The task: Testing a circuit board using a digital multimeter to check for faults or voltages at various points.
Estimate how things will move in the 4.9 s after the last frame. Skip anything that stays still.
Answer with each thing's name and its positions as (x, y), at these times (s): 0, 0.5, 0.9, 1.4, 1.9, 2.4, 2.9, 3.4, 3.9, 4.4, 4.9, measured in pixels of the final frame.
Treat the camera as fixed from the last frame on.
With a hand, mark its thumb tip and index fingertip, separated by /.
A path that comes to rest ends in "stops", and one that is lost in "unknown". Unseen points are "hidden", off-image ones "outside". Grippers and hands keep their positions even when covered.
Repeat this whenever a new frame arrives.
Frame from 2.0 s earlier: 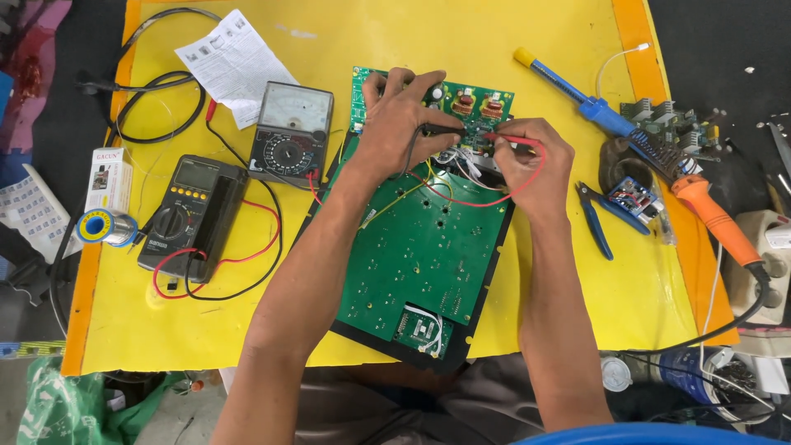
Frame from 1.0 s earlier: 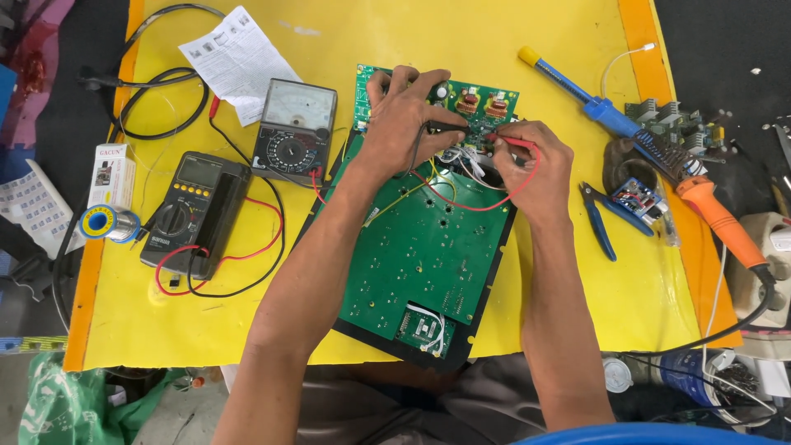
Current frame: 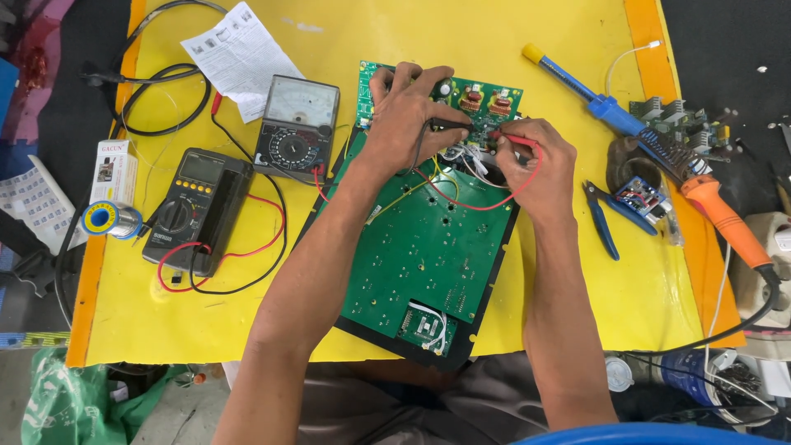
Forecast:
black multimeter probe: (450, 124) (450, 123) (451, 123) (449, 125) (460, 129) (461, 128) (460, 128) (458, 133) (460, 135) (461, 137) (460, 145)
right hand: (506, 142)/(499, 138) (505, 143)/(500, 141) (505, 142)/(499, 138) (516, 136)/(515, 131) (521, 142)/(516, 138) (514, 149)/(511, 145) (511, 148)/(508, 142) (515, 149)/(510, 146) stops

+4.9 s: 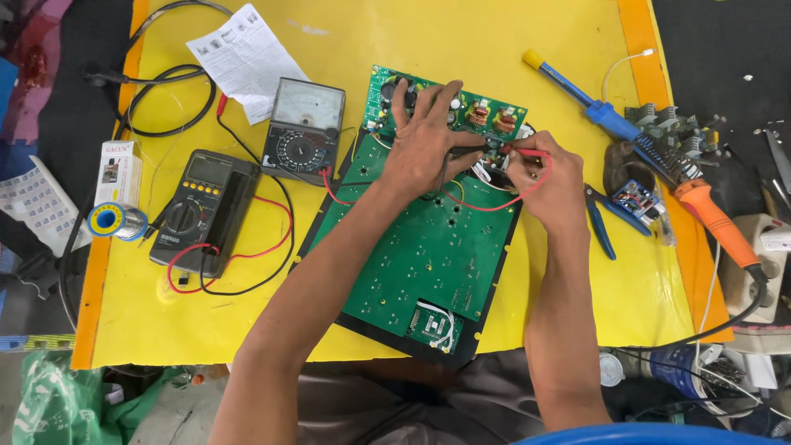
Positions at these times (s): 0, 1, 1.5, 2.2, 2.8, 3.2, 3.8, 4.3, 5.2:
red multimeter probe: (524, 151) (524, 153) (516, 156) (516, 162) (515, 161) (515, 161) (519, 161) (552, 150) (508, 149)
black multimeter probe: (467, 150) (470, 154) (469, 153) (470, 152) (470, 151) (472, 151) (467, 149) (452, 141) (444, 138)
left hand: (485, 154)/(482, 141) (487, 157)/(483, 147) (485, 157)/(483, 146) (486, 156)/(484, 146) (486, 157)/(484, 144) (486, 156)/(484, 145) (485, 150)/(480, 143) (469, 149)/(469, 142) (461, 147)/(462, 139)
right hand: (518, 158)/(512, 153) (518, 160)/(514, 156) (511, 164)/(509, 159) (509, 169)/(509, 161) (509, 168)/(509, 162) (509, 166)/(509, 162) (508, 161)/(510, 156) (539, 150)/(537, 146) (501, 153)/(499, 143)

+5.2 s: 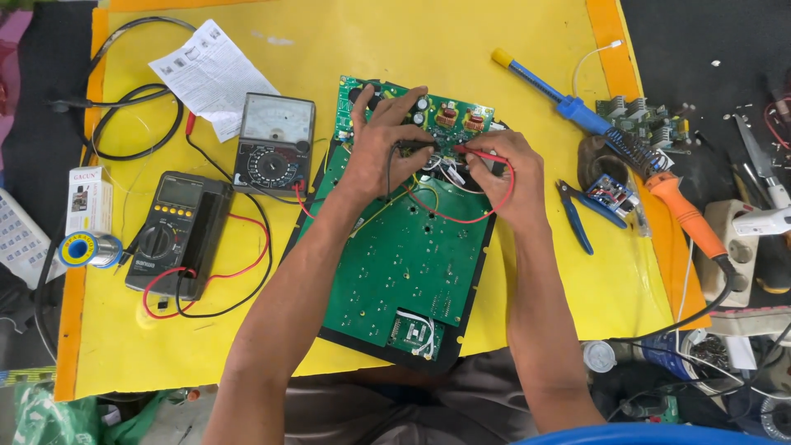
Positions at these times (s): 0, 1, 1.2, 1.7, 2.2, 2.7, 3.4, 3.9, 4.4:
red multimeter probe: (477, 153) (476, 151) (477, 152) (476, 151) (477, 151) (478, 151) (478, 151) (506, 153) (499, 151)
black multimeter probe: (414, 145) (415, 143) (417, 143) (417, 144) (416, 150) (417, 152) (417, 151) (424, 155) (438, 158)
left hand: (432, 152)/(432, 145) (434, 153)/(434, 145) (435, 154)/(435, 144) (435, 154)/(434, 144) (434, 158)/(436, 145) (434, 159)/(436, 145) (435, 158)/(436, 145) (448, 160)/(448, 149) (456, 162)/(455, 149)
right hand: (470, 157)/(467, 147) (468, 155)/(463, 146) (469, 155)/(464, 147) (469, 156)/(464, 146) (469, 155)/(465, 147) (468, 153)/(464, 146) (468, 154)/(464, 146) (498, 154)/(493, 145) (492, 154)/(486, 147)

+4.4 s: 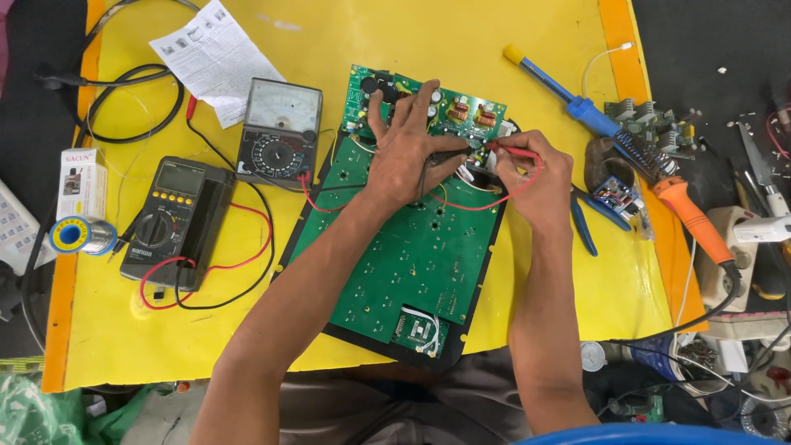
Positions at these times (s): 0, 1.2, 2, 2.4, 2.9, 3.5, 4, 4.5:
red multimeter probe: (512, 150) (521, 146) (517, 143) (521, 136) stops
right hand: (504, 153)/(499, 145) (501, 146)/(502, 140) (497, 144)/(497, 144) stops

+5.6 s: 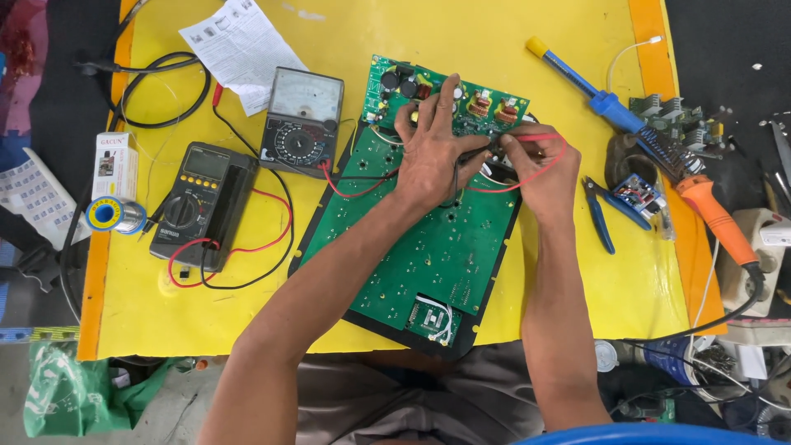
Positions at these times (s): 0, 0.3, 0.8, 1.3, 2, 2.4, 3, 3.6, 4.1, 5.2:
red multimeter probe: (531, 137) (530, 141) (529, 143) (529, 142) (558, 134) (558, 134) (557, 133) (565, 138) (542, 141) (539, 132)
black multimeter probe: (473, 153) (474, 154) (474, 154) (473, 153) (469, 153) (456, 140) (446, 131) (440, 121) (439, 118) (428, 112)
left hand: (487, 154)/(487, 145) (487, 154)/(486, 145) (487, 155)/(487, 145) (486, 155)/(486, 145) (483, 153)/(486, 144) (474, 143)/(475, 133) (469, 137)/(467, 130) (464, 120)/(464, 115) (462, 117)/(464, 110) (455, 109)/(458, 98)
right hand: (507, 139)/(507, 139) (507, 142)/(507, 143) (507, 142)/(507, 143) (506, 143)/(508, 143) (529, 133)/(526, 132) (529, 133)/(526, 133) (529, 134)/(526, 135) (537, 139)/(534, 134) (521, 137)/(518, 127) (518, 122)/(519, 110)

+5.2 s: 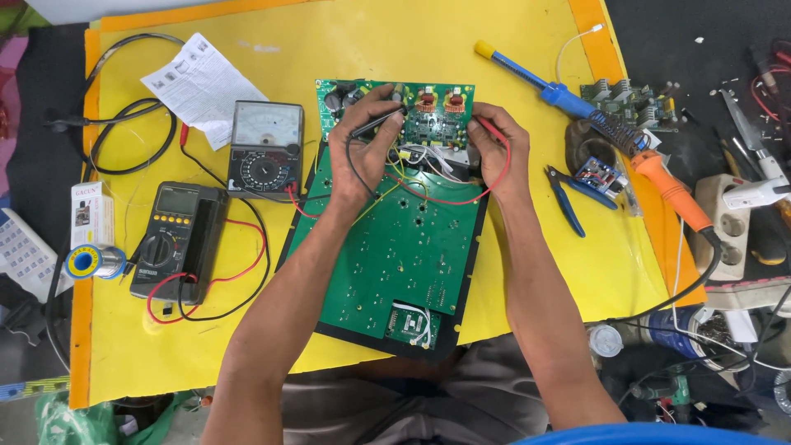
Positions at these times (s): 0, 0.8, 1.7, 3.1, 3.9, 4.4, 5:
black multimeter probe: (374, 122) (303, 86) (317, 95) (410, 145) (425, 175) (421, 145) (423, 146)
left hand: (399, 116)/(401, 105) (309, 86)/(305, 65) (323, 90)/(325, 75) (419, 147)/(420, 135) (424, 170)/(441, 170) (440, 150)/(440, 136) (444, 150)/(443, 136)

